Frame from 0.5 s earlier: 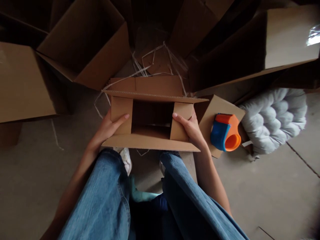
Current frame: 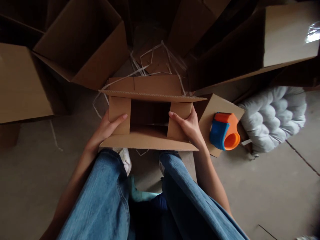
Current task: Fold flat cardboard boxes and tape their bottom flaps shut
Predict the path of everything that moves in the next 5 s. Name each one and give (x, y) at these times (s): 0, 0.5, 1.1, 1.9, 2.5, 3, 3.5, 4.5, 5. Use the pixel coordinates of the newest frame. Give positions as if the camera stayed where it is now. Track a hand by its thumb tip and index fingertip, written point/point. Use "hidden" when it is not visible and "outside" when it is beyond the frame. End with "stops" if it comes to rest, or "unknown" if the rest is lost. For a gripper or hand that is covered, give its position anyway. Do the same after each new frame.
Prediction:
right hand: (169, 112)/(179, 101) (169, 112)/(179, 101) (170, 112)/(179, 100) (170, 113)/(179, 101) (170, 112)/(179, 101) (170, 112)/(179, 101) (170, 112)/(179, 101) (173, 111)/(179, 103) (181, 107)/(180, 104)

